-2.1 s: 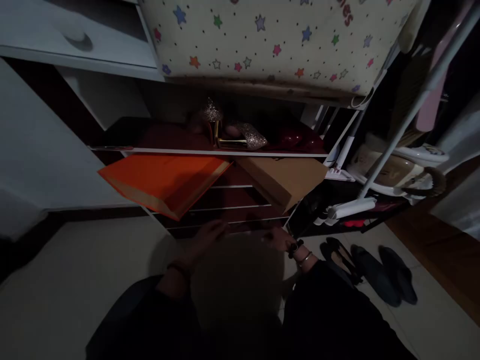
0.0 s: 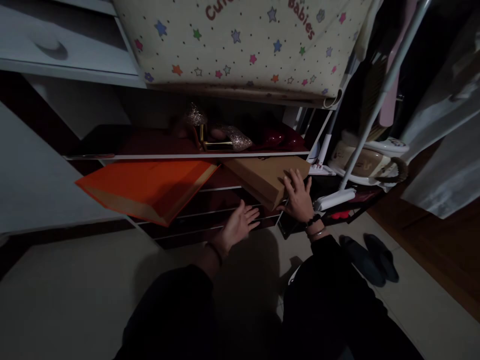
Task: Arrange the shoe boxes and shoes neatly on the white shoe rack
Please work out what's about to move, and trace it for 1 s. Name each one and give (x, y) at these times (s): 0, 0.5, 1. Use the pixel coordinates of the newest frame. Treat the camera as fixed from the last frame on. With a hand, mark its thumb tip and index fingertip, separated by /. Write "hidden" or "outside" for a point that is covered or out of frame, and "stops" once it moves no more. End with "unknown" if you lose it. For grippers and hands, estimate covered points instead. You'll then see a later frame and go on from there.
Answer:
brown cardboard shoe box: (269, 177) (271, 189) (297, 209)
left hand: (242, 200)/(253, 202) (232, 205)/(251, 210) (237, 211)/(246, 202)
right hand: (277, 205)/(281, 178) (269, 228)/(263, 216) (313, 264)/(360, 245)

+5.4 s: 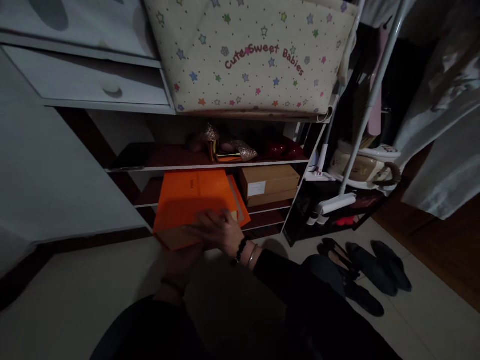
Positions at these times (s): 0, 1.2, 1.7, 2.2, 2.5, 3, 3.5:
orange shoe box: (197, 204) (194, 189) stops
right hand: (205, 233)/(182, 229) (195, 207)/(180, 196) (214, 213)/(230, 191) (216, 202)/(227, 186) (237, 212)/(238, 192) (287, 185)/(300, 172) (279, 210)/(291, 184)

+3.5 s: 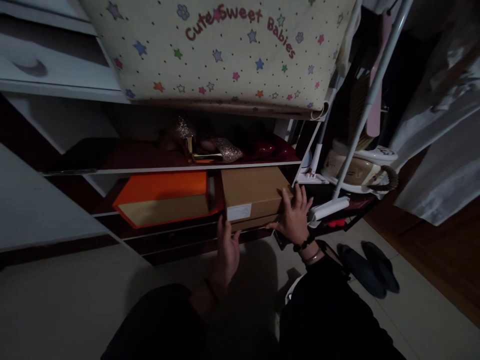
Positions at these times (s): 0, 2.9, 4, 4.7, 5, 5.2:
brown cardboard shoe box: (255, 196) (255, 188) (253, 187) stops
glittery high-heeled shoe: (181, 134) (181, 134) (181, 134) (182, 132) (170, 133) (157, 135)
glittery high-heeled shoe: (222, 149) (222, 149) (222, 149) (223, 146) (211, 136) (200, 136)
left hand: (227, 220)/(226, 211) (230, 189)/(228, 179) (225, 192)/(219, 182) (200, 142)/(180, 135) unknown
right hand: (267, 219)/(281, 190) (284, 185)/(283, 182) (285, 183)/(293, 174) (218, 149)/(230, 146) (207, 136)/(220, 126) (192, 140)/(208, 125)

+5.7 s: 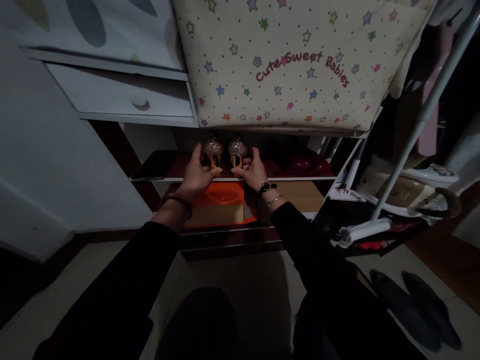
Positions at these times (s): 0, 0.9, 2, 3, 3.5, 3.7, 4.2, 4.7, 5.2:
dark red high-heeled shoe: (299, 162) (299, 162) (280, 151) (276, 153) stops
dark red high-heeled shoe: (319, 164) (319, 164) (307, 151) (295, 153) stops
left hand: (224, 168)/(201, 141) (226, 169)/(200, 141) (278, 155)/(274, 139) (276, 166)/(268, 146) (276, 167)/(267, 146) (276, 168)/(266, 147) (275, 190)/(260, 170) (269, 223)/(237, 165) (272, 248)/(241, 174)
right hand: (228, 168)/(243, 148) (237, 174)/(253, 147) (299, 155)/(307, 144) (284, 167)/(295, 147) (284, 166)/(296, 148) (284, 167)/(300, 148) (300, 188)/(304, 182) (297, 219)/(308, 166) (311, 244)/(317, 173)

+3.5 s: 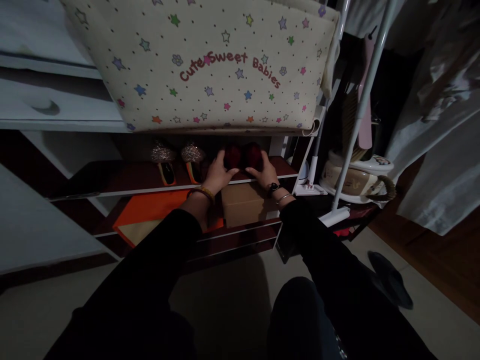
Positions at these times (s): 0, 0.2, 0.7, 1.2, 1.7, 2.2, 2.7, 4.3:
brown cardboard shoe box: (248, 204) (248, 204) (248, 204) (248, 204) (248, 204) (248, 204) (248, 204) (262, 202)
left hand: (237, 170)/(227, 150) (238, 171)/(225, 150) (231, 195)/(217, 176) (204, 234)/(173, 173) (200, 262)/(163, 185) (197, 255)/(184, 210) (200, 257)/(183, 277) (201, 251)/(200, 246)
right hand: (246, 169)/(257, 149) (245, 170)/(260, 149) (258, 190)/(265, 183) (236, 225)/(256, 167) (246, 250)/(263, 174) (257, 236)/(260, 179) (270, 233)/(280, 249) (263, 220)/(249, 213)

